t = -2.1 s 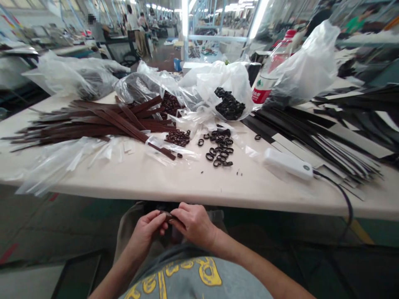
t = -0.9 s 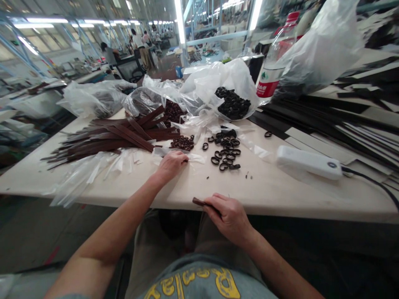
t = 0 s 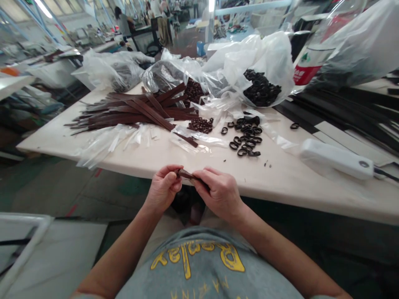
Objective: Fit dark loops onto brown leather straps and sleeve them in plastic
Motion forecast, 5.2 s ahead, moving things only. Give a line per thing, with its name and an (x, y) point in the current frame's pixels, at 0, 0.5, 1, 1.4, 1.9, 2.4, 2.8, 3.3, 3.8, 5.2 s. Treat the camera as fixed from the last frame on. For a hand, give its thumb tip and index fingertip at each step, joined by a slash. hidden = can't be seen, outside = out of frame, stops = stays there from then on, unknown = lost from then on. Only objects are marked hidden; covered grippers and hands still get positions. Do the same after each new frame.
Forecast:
brown leather strap: (189, 176) (183, 183) (186, 187) (182, 190) (187, 194) (179, 191) (196, 137) (232, 203) (220, 223) (196, 214)
clear plastic sleeve: hidden hidden hidden hidden hidden hidden hidden (213, 207) (210, 226) (196, 216)
small dark brown loop: (180, 172) (180, 182) (176, 183) (179, 186) (181, 190) (188, 176) (198, 157) (261, 180) hidden hidden
left hand: (176, 173)/(179, 168) (182, 187)/(184, 178) (174, 182)/(177, 178) (185, 194)/(187, 188) (182, 193)/(183, 187) (186, 199)/(188, 191) (203, 214)/(200, 176) (179, 215)/(182, 215) (194, 232)/(198, 235) (193, 204)/(197, 202)
right hand: (195, 179)/(193, 182) (187, 185)/(185, 189) (190, 195)/(193, 190) (188, 197)/(188, 206) (194, 202)/(198, 205) (192, 202)/(197, 204) (189, 163)/(188, 171) (245, 186)/(239, 198) (246, 231)/(217, 216) (203, 219)/(208, 228)

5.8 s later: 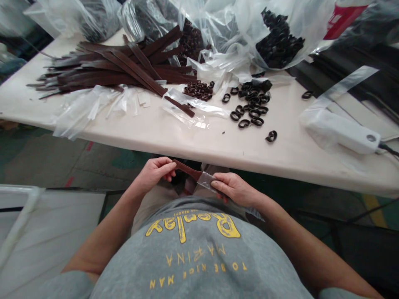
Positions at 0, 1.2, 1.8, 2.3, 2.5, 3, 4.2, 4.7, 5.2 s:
brown leather strap: (201, 177) (237, 153) (240, 151) (241, 146) (232, 137) (209, 138) (197, 147) (199, 154) (193, 161)
small dark brown loop: hidden hidden hidden (198, 91) (191, 112) (195, 133) (187, 143) (192, 152) (192, 160)
left hand: (177, 165)/(175, 171) (201, 107)/(199, 113) (208, 99)/(209, 100) (196, 90)/(194, 89) (190, 111)/(187, 109) (192, 134)/(190, 132) (187, 141)/(185, 137) (192, 156)/(189, 152) (191, 165)/(192, 156)
right hand: (211, 183)/(217, 193) (232, 155)/(228, 158) (237, 151)/(234, 154) (238, 145)/(235, 149) (230, 137)/(228, 141) (205, 136)/(204, 140) (195, 149)/(196, 152) (194, 157)/(194, 158) (192, 166)/(192, 174)

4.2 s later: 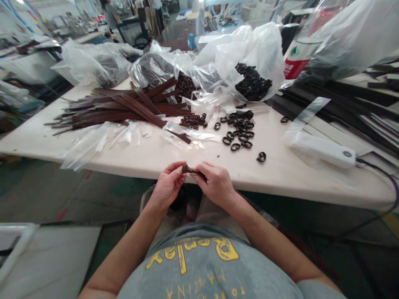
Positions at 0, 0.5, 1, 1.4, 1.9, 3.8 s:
brown leather strap: (194, 172) (196, 179) (191, 186) (186, 184) (182, 186) (206, 174)
clear plastic sleeve: hidden hidden hidden (194, 208) (193, 211) (206, 174)
small dark brown loop: (185, 169) (190, 177) (190, 185) (182, 182) (189, 189) hidden
left hand: (185, 167)/(182, 163) (190, 182)/(187, 177) (190, 190)/(190, 181) (182, 182)/(182, 178) (189, 191)/(189, 184) (210, 194)/(209, 182)
right hand: (193, 174)/(194, 177) (192, 182)/(192, 182) (190, 190)/(191, 199) (191, 194)/(193, 192) (186, 193)/(187, 194) unknown

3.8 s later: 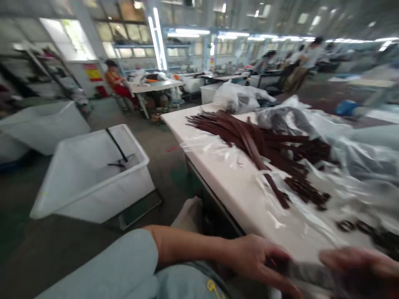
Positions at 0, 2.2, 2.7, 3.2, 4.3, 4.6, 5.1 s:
brown leather strap: (254, 154) (254, 154) (252, 149) (250, 149) (331, 291) outside outside
large white plastic bin: (94, 174) hidden hidden (147, 172) stops

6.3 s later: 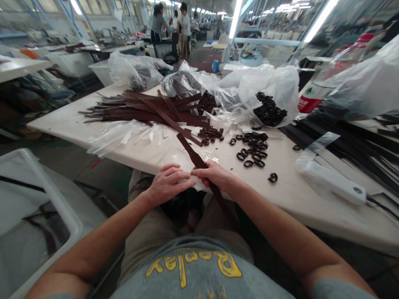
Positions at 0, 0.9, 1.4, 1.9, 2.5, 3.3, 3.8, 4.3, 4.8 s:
brown leather strap: (212, 184) (211, 188) (204, 194) (192, 194) (190, 182) (191, 184) (189, 188) (189, 190) (193, 194)
clear plastic sleeve: (184, 169) (169, 161) (175, 159) (164, 156) (184, 172) (187, 179) (187, 184) (197, 198) (204, 202)
left hand: (188, 186)/(190, 184) (172, 159)/(173, 163) (176, 159)/(179, 162) (173, 160)/(175, 163) (190, 180)/(194, 180) (190, 181)/(194, 179) (183, 178)/(186, 173) (194, 188)/(197, 187) (178, 175)/(181, 175)
right hand: (190, 173)/(197, 174) (208, 189)/(211, 205) (202, 196)/(206, 209) (195, 202)/(194, 211) (196, 198)/(196, 210) (196, 198)/(197, 210) (197, 201)/(198, 212) (197, 210)/(196, 208) (222, 218)/(224, 231)

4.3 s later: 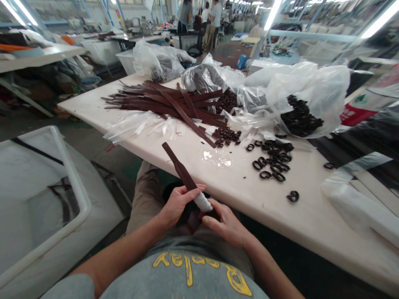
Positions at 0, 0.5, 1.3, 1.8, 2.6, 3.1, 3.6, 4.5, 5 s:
brown leather strap: (195, 191) (199, 197) (213, 208) (218, 210) (257, 205) (257, 202) (267, 202) (222, 203) (203, 204)
clear plastic sleeve: (203, 202) (209, 208) (226, 226) hidden hidden hidden hidden hidden hidden
small dark brown loop: hidden hidden hidden hidden hidden hidden (234, 148) (214, 199) (198, 203)
left hand: (201, 191)/(204, 190) (186, 175)/(189, 174) (191, 184)/(189, 178) (219, 199)/(214, 192) (230, 158)/(228, 159) (238, 142)/(240, 144) (239, 146)/(230, 148) (215, 204)/(217, 195) (197, 202)/(199, 198)
right hand: (201, 214)/(200, 212) (226, 228)/(226, 242) (225, 225)/(222, 229) (215, 213)/(214, 202) (252, 201)/(249, 205) (253, 199)/(249, 202) (259, 198)/(256, 199) (216, 203)/(216, 205) (203, 210)/(206, 214)

